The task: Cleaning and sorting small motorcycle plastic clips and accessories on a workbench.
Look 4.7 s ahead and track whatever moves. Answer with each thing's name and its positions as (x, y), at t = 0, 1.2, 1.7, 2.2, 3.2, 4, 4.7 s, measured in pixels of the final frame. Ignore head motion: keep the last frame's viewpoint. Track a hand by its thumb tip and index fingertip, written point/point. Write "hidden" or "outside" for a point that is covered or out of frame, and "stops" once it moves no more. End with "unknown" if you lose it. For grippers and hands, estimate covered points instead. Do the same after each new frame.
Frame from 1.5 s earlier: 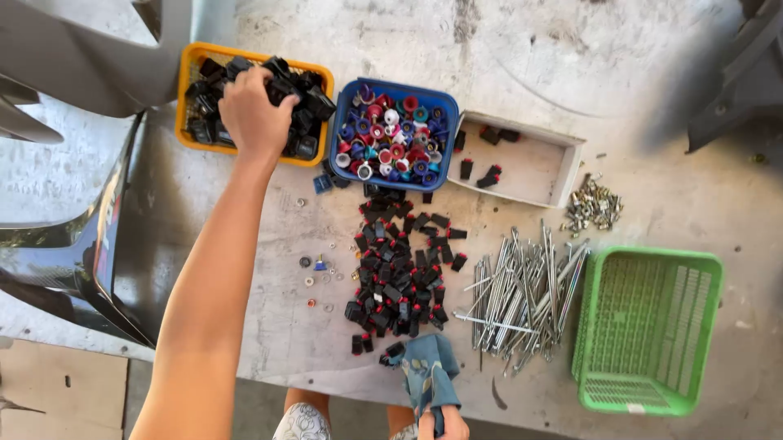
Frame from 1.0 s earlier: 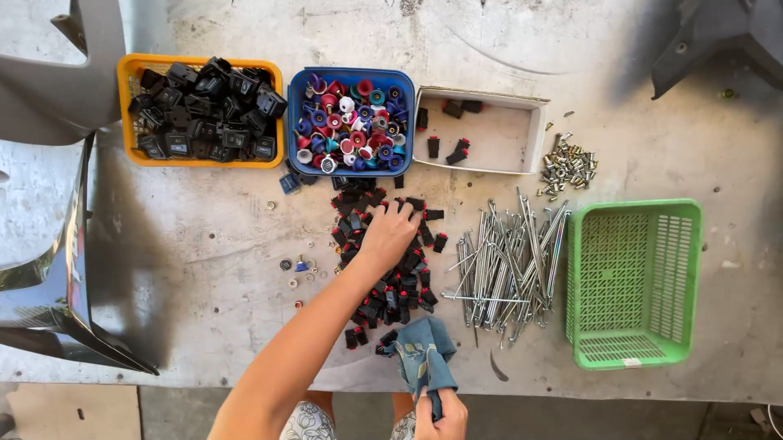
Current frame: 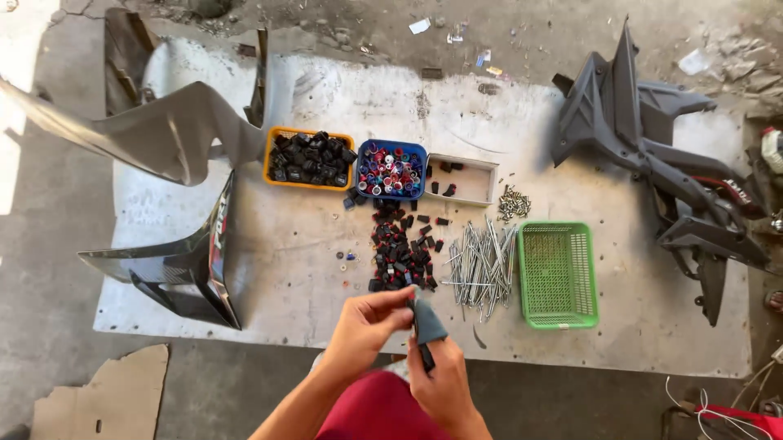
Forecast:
blue-grey patterned cloth: (427, 325) (405, 374) (413, 385) (412, 405) (412, 401) (417, 387) (406, 387)
black switch with red button: (412, 299) (392, 299) (392, 316) (402, 322) (398, 322) (399, 322) (390, 323)
left hand: (407, 318)/(414, 290) (380, 340)/(382, 308) (372, 356)/(385, 322) (382, 386)/(382, 346) (382, 372)/(386, 338) (383, 370)/(377, 350) (377, 364)/(378, 347)
right hand: (410, 347)/(409, 331) (380, 404)/(377, 388) (392, 411)/(388, 400) (385, 422)/(386, 415) (389, 427)/(391, 392) (393, 404)/(395, 386) (392, 414)/(391, 399)

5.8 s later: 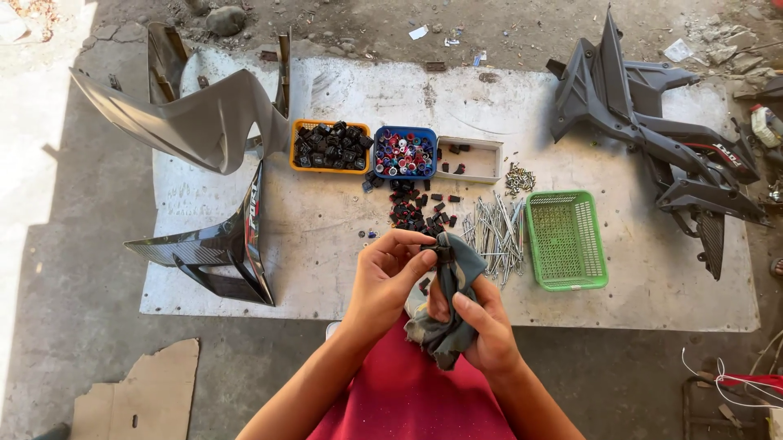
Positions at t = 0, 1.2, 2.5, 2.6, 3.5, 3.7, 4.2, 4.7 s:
blue-grey patterned cloth: (453, 293) (448, 289) (445, 286) (445, 286) (457, 240) (454, 245) (479, 229) (462, 249)
black switch with red button: (436, 251) (422, 239) (432, 150) (432, 150) hidden hidden hidden hidden
black switch with red button: (454, 198) (454, 198) (454, 198) (445, 195) (447, 222) (441, 229) (432, 222) (438, 221)
left hand: (432, 259)/(431, 245) (425, 260)/(422, 229) (441, 209)/(440, 199) (434, 210)/(439, 202) (440, 249)/(447, 243) (435, 247)/(444, 241) (432, 240)/(427, 230) (442, 237)/(435, 233)
right hand: (458, 298)/(440, 284) (442, 292)/(428, 275) (456, 311)/(449, 311) (457, 310)/(450, 308) (448, 267)/(439, 242) (441, 271)/(437, 240) (461, 256)/(458, 241) (449, 273)/(444, 241)

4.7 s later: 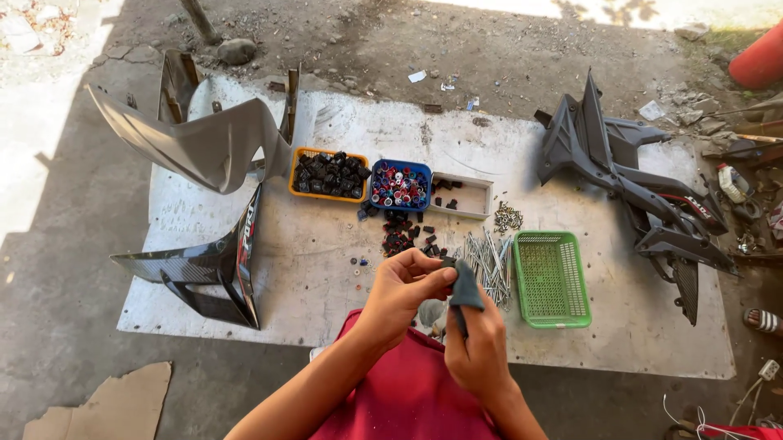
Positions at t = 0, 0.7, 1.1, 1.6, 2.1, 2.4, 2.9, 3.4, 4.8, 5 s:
blue-grey patterned cloth: (464, 290) (448, 295) (455, 291) (464, 287) (483, 279) (450, 286) (437, 297) (448, 298) (438, 294) (441, 284)
black switch with red button: (448, 264) (437, 263) (434, 278) (433, 274) (427, 267) (425, 276) (415, 278) (427, 274) hidden hidden
left hand: (445, 276)/(439, 272) (435, 285)/(437, 256) (434, 299)/(438, 273) (432, 294)/(438, 266) (428, 285)/(429, 251) (430, 293)/(436, 253) (421, 291)/(423, 276) (436, 292)/(442, 268) (429, 286)/(437, 271) (431, 282)/(434, 270)
right hand: (451, 312)/(448, 281) (436, 322)/(433, 286) (447, 312)/(439, 298) (454, 306)/(449, 284) (468, 294)/(467, 272) (440, 308)/(436, 291) (442, 323)/(434, 312) (440, 321)/(434, 304) (435, 316)/(428, 308) (437, 306)/(430, 295)

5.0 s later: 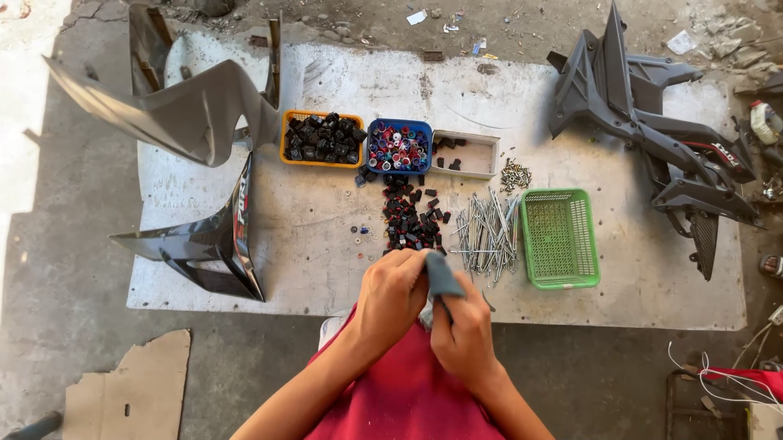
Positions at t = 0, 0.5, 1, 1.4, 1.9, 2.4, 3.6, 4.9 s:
blue-grey patterned cloth: (440, 276) (467, 234) (457, 250) (459, 258) (486, 242) (464, 258) (462, 259) (449, 265)
black switch with red button: hidden (427, 167) (448, 122) (448, 122) hidden hidden hidden hidden
black switch with red button: hidden hidden hidden (429, 188) (471, 211) (437, 245) (423, 248) (422, 239)
left hand: (430, 275)/(433, 262) (439, 172)/(432, 171) (443, 176)/(442, 173) (433, 216)/(433, 208) (464, 248)/(471, 231) (440, 268)/(449, 243) (428, 266)/(417, 249) (425, 255)/(427, 225)
right hand: (436, 301)/(429, 289) (458, 247)/(458, 236) (441, 267)/(437, 271) (455, 279)/(447, 285) (472, 262)/(468, 250) (454, 289)/(446, 277) (448, 290)/(436, 274) (435, 296)/(431, 273)

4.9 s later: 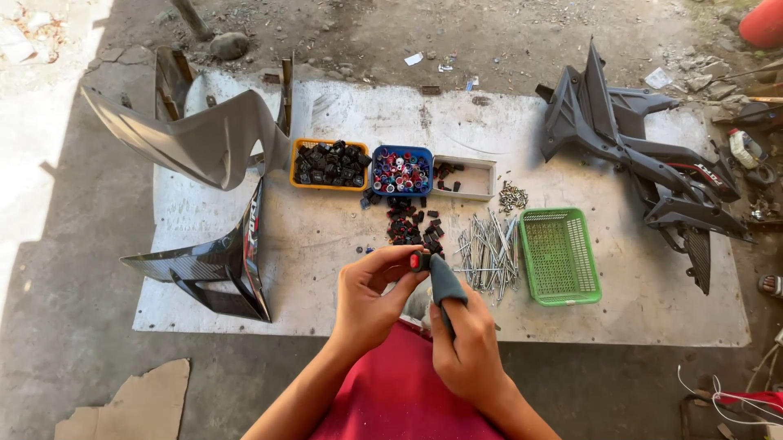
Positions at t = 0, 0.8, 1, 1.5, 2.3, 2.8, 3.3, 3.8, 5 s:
blue-grey patterned cloth: (443, 286) (431, 276) (433, 274) (441, 283) (465, 237) (446, 251) (437, 248) (431, 252) (438, 240)
black switch with red button: (420, 262) (410, 212) (409, 201) (469, 172) stops
black switch with red button: hidden hidden hidden (406, 211) (446, 232) (428, 230) (422, 225) (419, 213) (422, 217)
left hand: (422, 278)/(423, 252) (417, 219)/(410, 215) (413, 207)/(408, 206) (412, 228)/(410, 222) (440, 247)/(443, 241) (428, 244)/(426, 232) (421, 237)/(415, 226) (413, 225)/(411, 213) (414, 219)/(422, 206)
right hand: (432, 313)/(428, 293) (428, 289)/(426, 290) (435, 289)/(434, 288) (443, 301)/(441, 300) (446, 260)/(447, 250) (431, 271)/(429, 258) (420, 271)/(420, 261) (414, 274)/(418, 254) (418, 259)/(424, 256)

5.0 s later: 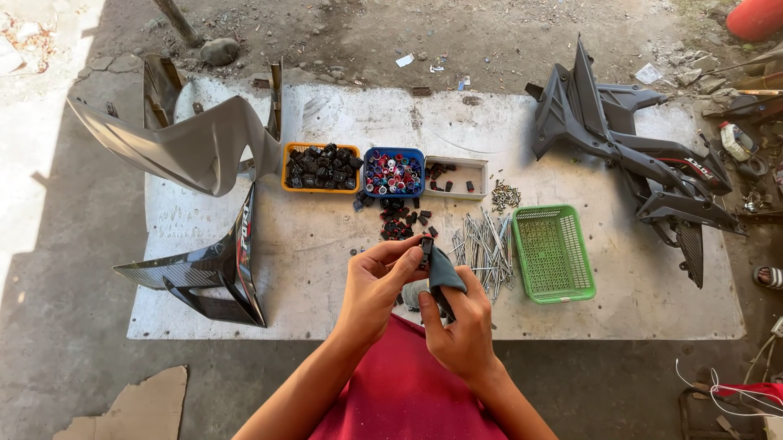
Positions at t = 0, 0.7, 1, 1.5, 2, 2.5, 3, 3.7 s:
blue-grey patterned cloth: (442, 275) (438, 276) (433, 279) (447, 280) (447, 266) (449, 261) (438, 283) (448, 258)
black switch with red button: (425, 252) (419, 248) (417, 250) (420, 255) (422, 252) (437, 211) (427, 186) (462, 149)
left hand: (416, 254)/(424, 239) (416, 260)/(414, 238) (416, 257)/(419, 235) (422, 262)/(415, 228) (425, 268)/(419, 230) (438, 223)/(440, 205) (434, 188)/(430, 188) (431, 217)/(436, 216)
right hand: (421, 295)/(427, 292) (423, 298)/(425, 288) (418, 303)/(422, 289) (430, 301)/(431, 284) (429, 292)/(435, 285) (455, 250)/(446, 252) (442, 288)/(438, 292) (450, 269)/(451, 267)

